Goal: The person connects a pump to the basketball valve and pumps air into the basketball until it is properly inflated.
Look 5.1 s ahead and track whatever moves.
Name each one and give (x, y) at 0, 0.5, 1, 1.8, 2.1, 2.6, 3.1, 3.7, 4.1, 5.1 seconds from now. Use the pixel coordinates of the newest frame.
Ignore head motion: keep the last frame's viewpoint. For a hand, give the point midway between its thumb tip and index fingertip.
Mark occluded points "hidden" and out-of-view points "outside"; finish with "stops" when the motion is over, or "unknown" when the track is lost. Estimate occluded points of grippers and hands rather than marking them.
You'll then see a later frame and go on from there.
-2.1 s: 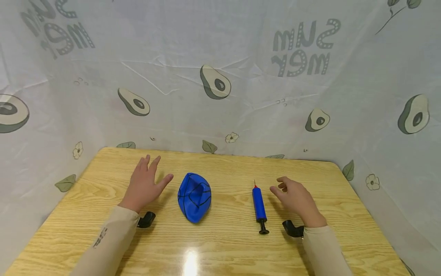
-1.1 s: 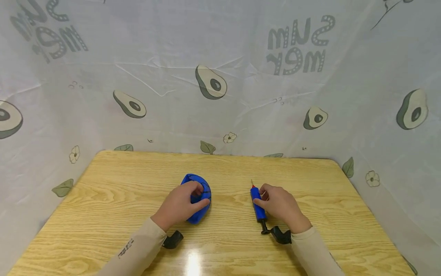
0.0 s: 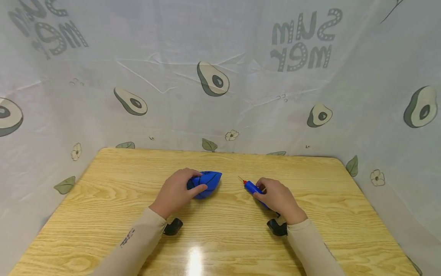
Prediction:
deflated blue basketball: (203, 185) (209, 183) (207, 186) (207, 190) (208, 188) (212, 200) (194, 196) (187, 195) (193, 198) (195, 197)
left hand: (208, 182) (207, 185) (207, 186) (205, 179) (206, 180) (204, 188) (197, 181) (195, 183) (201, 185) (201, 185)

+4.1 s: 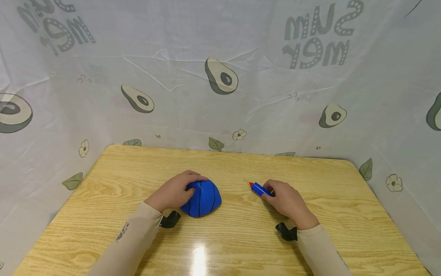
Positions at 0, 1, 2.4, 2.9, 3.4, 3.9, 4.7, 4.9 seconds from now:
deflated blue basketball: (199, 198) (201, 197) (201, 184) (195, 184) (196, 185) (196, 186) (194, 193) (195, 194)
left hand: (207, 185) (207, 185) (199, 172) (201, 168) (198, 165) (201, 169) (208, 186) (207, 191)

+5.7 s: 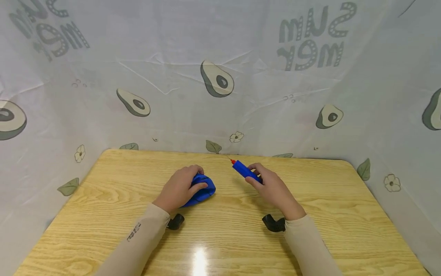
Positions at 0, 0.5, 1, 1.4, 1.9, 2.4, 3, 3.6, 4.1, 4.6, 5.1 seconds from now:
deflated blue basketball: (197, 190) (195, 192) (196, 192) (195, 192) (195, 194) (201, 198) (205, 197) (206, 196) (208, 196) (206, 196) (203, 192)
blue hand pump with black plunger: (249, 175) (242, 182) (238, 188) (235, 188) (237, 191) (241, 192) (240, 191) (237, 192) (236, 193) stops
left hand: (210, 180) (207, 185) (207, 184) (207, 184) (209, 188) (214, 194) (215, 193) (215, 194) (217, 196) (218, 191) (213, 185)
right hand: (251, 175) (247, 183) (241, 189) (239, 189) (239, 191) (243, 193) (241, 192) (238, 192) (236, 194) (234, 193) (239, 194)

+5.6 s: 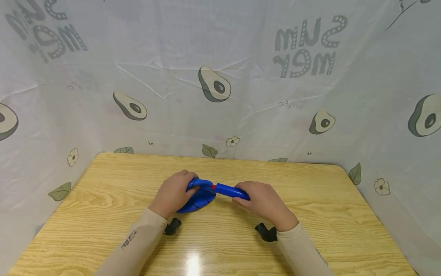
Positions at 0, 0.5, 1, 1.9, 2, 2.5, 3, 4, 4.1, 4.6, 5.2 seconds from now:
deflated blue basketball: (196, 195) (196, 195) (198, 186) (199, 187) (199, 184) (202, 180) (199, 182) (206, 175) (206, 174) (203, 174) (201, 169)
blue hand pump with black plunger: (234, 192) (234, 193) (233, 192) (235, 198) (235, 198) (227, 199) (223, 203) (222, 201) (222, 200) (220, 202) (214, 200)
left hand: (203, 185) (203, 184) (204, 179) (201, 178) (201, 176) (200, 174) (203, 184) (199, 177) (198, 177) (217, 198) (218, 191)
right hand: (238, 197) (239, 197) (239, 198) (241, 203) (241, 203) (232, 203) (229, 205) (226, 205) (226, 206) (225, 207) (232, 226)

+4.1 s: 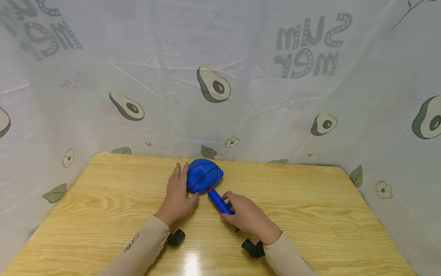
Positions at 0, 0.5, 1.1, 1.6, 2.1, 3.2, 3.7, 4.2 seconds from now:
deflated blue basketball: (205, 176) (202, 176) (200, 171) (201, 167) (201, 167) (201, 166) stops
left hand: (197, 178) (216, 201) (217, 193) (217, 190) (216, 188) (216, 189) stops
right hand: (225, 209) (224, 210) (231, 230) (230, 227) (233, 235) (231, 248) (228, 230) (228, 244)

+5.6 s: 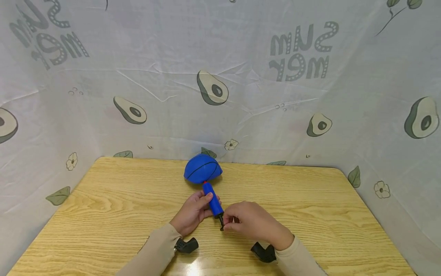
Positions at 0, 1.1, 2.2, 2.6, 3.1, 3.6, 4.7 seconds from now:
right hand: (229, 229) (231, 247) (229, 226) (227, 225) (228, 243) (227, 249) (230, 231)

